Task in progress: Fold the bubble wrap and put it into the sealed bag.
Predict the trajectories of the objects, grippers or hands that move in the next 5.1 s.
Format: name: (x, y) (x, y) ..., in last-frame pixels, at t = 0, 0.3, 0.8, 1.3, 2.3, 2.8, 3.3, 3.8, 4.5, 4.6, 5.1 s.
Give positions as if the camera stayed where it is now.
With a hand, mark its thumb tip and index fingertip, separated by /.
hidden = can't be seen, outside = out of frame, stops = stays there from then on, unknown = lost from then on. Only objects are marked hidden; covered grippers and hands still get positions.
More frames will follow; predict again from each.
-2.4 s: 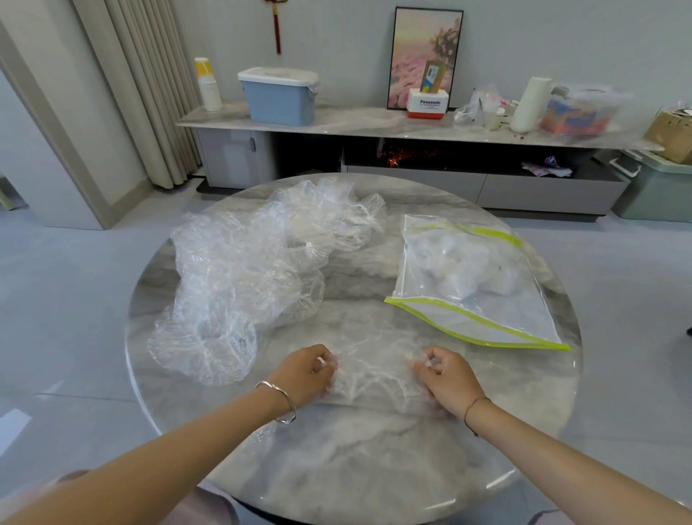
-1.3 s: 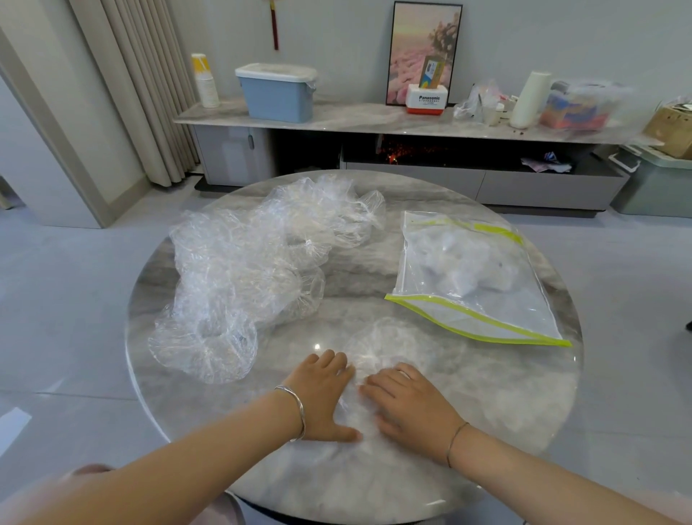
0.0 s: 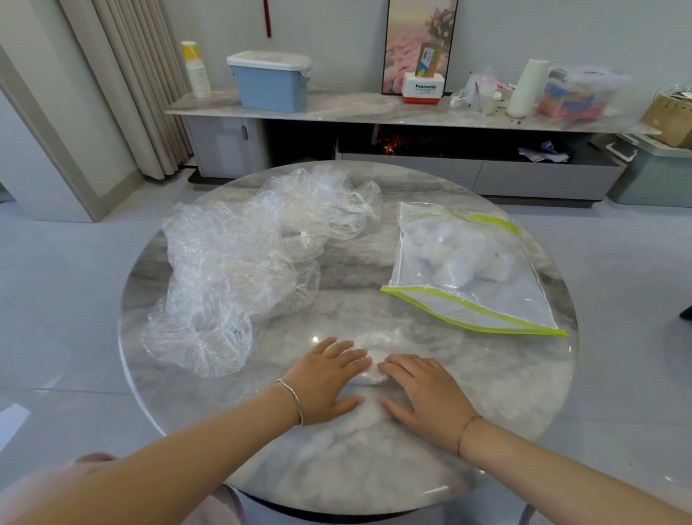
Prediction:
clear plastic wrap: (370, 363) (373, 358) (369, 367) (383, 369) (371, 362) (373, 373) (416, 332) (472, 304) hidden hidden hidden
zip bag with green trim: (468, 271) (468, 271) (468, 271) (468, 271) (468, 271) (468, 271) (468, 271) (483, 269) (501, 292) (491, 282) (465, 269)
left hand: (361, 401)/(362, 376) (354, 373)/(364, 361) (353, 359)/(345, 341) (366, 399)/(380, 352) (358, 381)/(358, 365) (365, 358)/(360, 356) (397, 310)/(398, 317) (443, 265)/(448, 252) (456, 243)/(451, 251) (444, 247)/(446, 241) (352, 305)/(350, 268)
right hand: (382, 400)/(380, 376) (392, 384)/(384, 361) (388, 362)/(401, 361) (391, 360)/(408, 354) (379, 367)/(385, 377) (381, 361)/(388, 357) (425, 338)/(435, 331) (475, 318)/(472, 303) (454, 293)/(443, 279) (450, 293)/(441, 275) (416, 347)/(408, 316)

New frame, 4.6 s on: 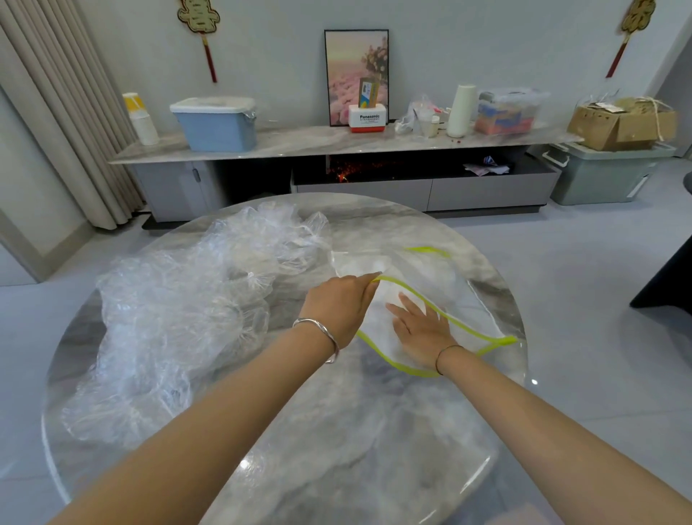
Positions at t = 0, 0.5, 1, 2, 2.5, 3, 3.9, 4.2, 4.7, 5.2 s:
clear plastic wrap: hidden hidden hidden (236, 374) (227, 449) (318, 448) (320, 402) (322, 408) (316, 401) (314, 423)
zip bag with green trim: (427, 305) (407, 293) stops
left hand: (374, 277)/(380, 269) (301, 344)/(296, 305) (219, 329)/(230, 319) (261, 405)/(269, 368) (274, 409)/(292, 381) (289, 491)/(307, 400) (283, 415)/(286, 416) (273, 404)/(266, 396) (302, 450)/(311, 381) (320, 438)/(300, 429)
right hand: (395, 318)/(387, 301) (361, 383)/(357, 348) (326, 390)/(319, 349) (325, 370)/(316, 341) (309, 405)/(295, 376) (375, 405)/(347, 371) (367, 389)/(360, 412) (373, 389)/(378, 383) (336, 429)/(326, 378) (324, 444)/(321, 414)

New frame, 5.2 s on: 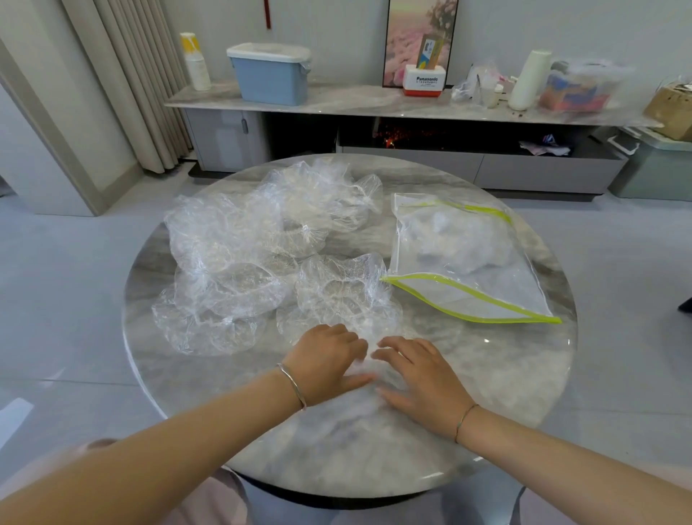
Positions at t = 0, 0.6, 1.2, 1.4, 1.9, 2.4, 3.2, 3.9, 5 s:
clear plastic wrap: (370, 366) (383, 382) (390, 363) (394, 359) (396, 369) (401, 370) (391, 366) (407, 369) (396, 368)
left hand: (378, 379)/(356, 369) (354, 416)/(367, 366) (378, 366)/(351, 371) (380, 362)/(381, 329) (390, 402)/(404, 352) (398, 395)/(390, 362) (377, 353)/(367, 351) (385, 394)/(402, 358) (393, 362)/(381, 362)
right hand: (378, 386)/(374, 360) (405, 403)/(392, 384) (407, 359)/(425, 395) (419, 352)/(434, 385) (406, 384)/(403, 359) (409, 389)/(407, 361) (408, 365)/(420, 368) (414, 361)/(434, 356) (403, 370)/(410, 363)

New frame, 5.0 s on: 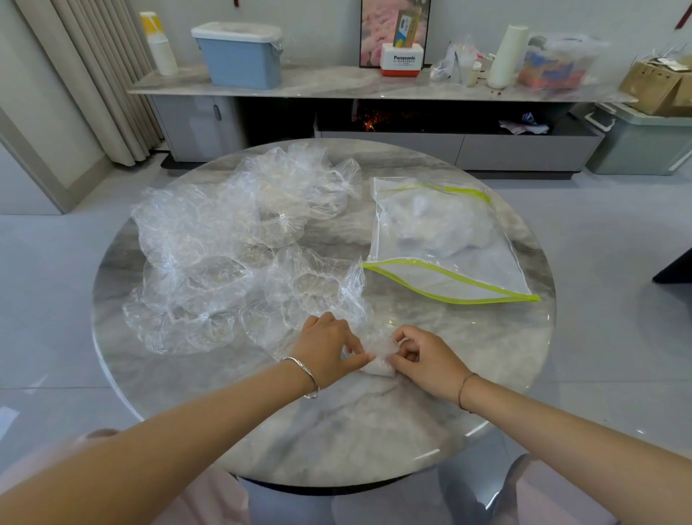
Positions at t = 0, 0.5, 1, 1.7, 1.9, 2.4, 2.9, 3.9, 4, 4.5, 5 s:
clear plastic wrap: (378, 355) (380, 350) (431, 300) hidden hidden hidden hidden hidden hidden hidden hidden
clear plastic wrap: (314, 288) (314, 288) (314, 288) (314, 288) (314, 288) (314, 288) (324, 297) (330, 313) (332, 310) (364, 317) (373, 323)
left hand: (375, 348)/(363, 349) (385, 342)/(378, 334) (416, 277)/(428, 235) (415, 210)/(425, 200) (414, 209)/(423, 198) (375, 285)/(369, 245) (339, 346)/(340, 310) (337, 337)/(341, 310) (337, 323)/(340, 314) (360, 344)/(355, 308) (339, 329)/(349, 342)
right hand: (385, 356)/(392, 348) (391, 353)/(397, 343) (447, 319)/(433, 294) (419, 253)/(412, 232) (417, 245)/(412, 229) (419, 300)/(411, 274) (387, 339)/(374, 301) (396, 357)/(378, 324) (396, 355)/(379, 321) (408, 324)/(402, 319) (408, 327)/(408, 322)

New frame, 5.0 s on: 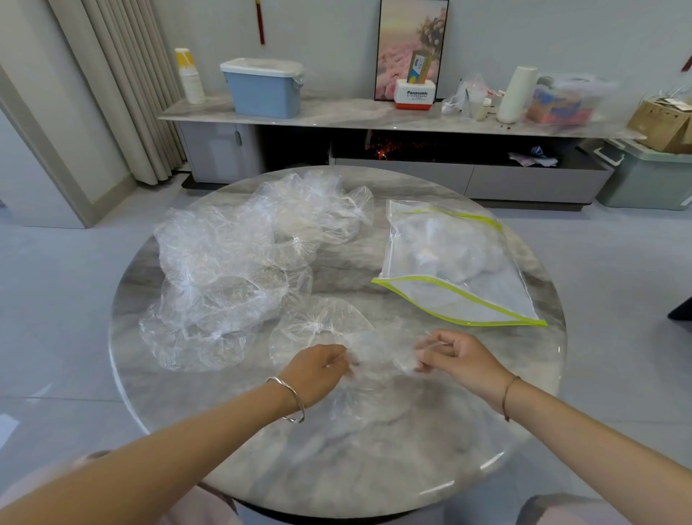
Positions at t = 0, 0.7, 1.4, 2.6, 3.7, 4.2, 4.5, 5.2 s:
clear plastic wrap: (384, 352) (376, 366) (379, 365) (400, 369) (388, 368) (401, 374) (404, 373) (392, 368)
left hand: (347, 355)/(358, 368) (371, 392)/(374, 351) (390, 387)/(362, 366) (366, 401)/(387, 378) (375, 352)/(366, 357) (394, 424)/(398, 364) (390, 426)/(398, 367) (370, 382)/(388, 357)
right hand: (416, 355)/(417, 350) (391, 374)/(379, 342) (383, 384)/(383, 382) (397, 364)/(416, 369) (404, 363)/(420, 373) (401, 365)/(411, 361) (416, 366)/(428, 362) (402, 379)/(394, 367)

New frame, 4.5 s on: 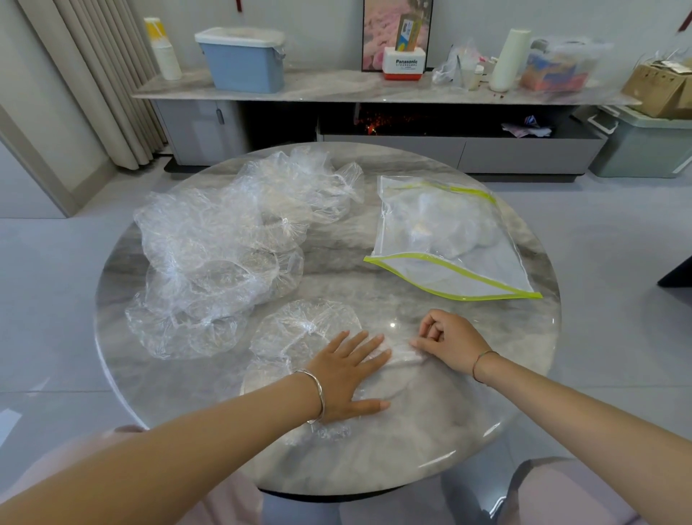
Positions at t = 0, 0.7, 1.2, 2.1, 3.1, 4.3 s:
clear plastic wrap: (398, 352) (383, 346) (384, 353) (390, 330) hidden hidden
clear plastic wrap: (302, 357) (302, 357) (302, 357) (302, 357) (302, 357) (314, 385)
zip bag with green trim: (448, 240) (448, 240) (448, 240) (448, 240) (445, 218) (436, 231)
left hand: (386, 403)/(393, 345) (366, 361)/(383, 336) (380, 336)/(361, 335) (387, 325)/(387, 307) (391, 179)/(399, 179) (327, 364)/(329, 341)
right hand: (411, 343)/(423, 338) (397, 357)/(389, 346) (393, 346)/(398, 354) (401, 336)/(407, 334) (399, 233)/(400, 224) (372, 383)/(353, 334)

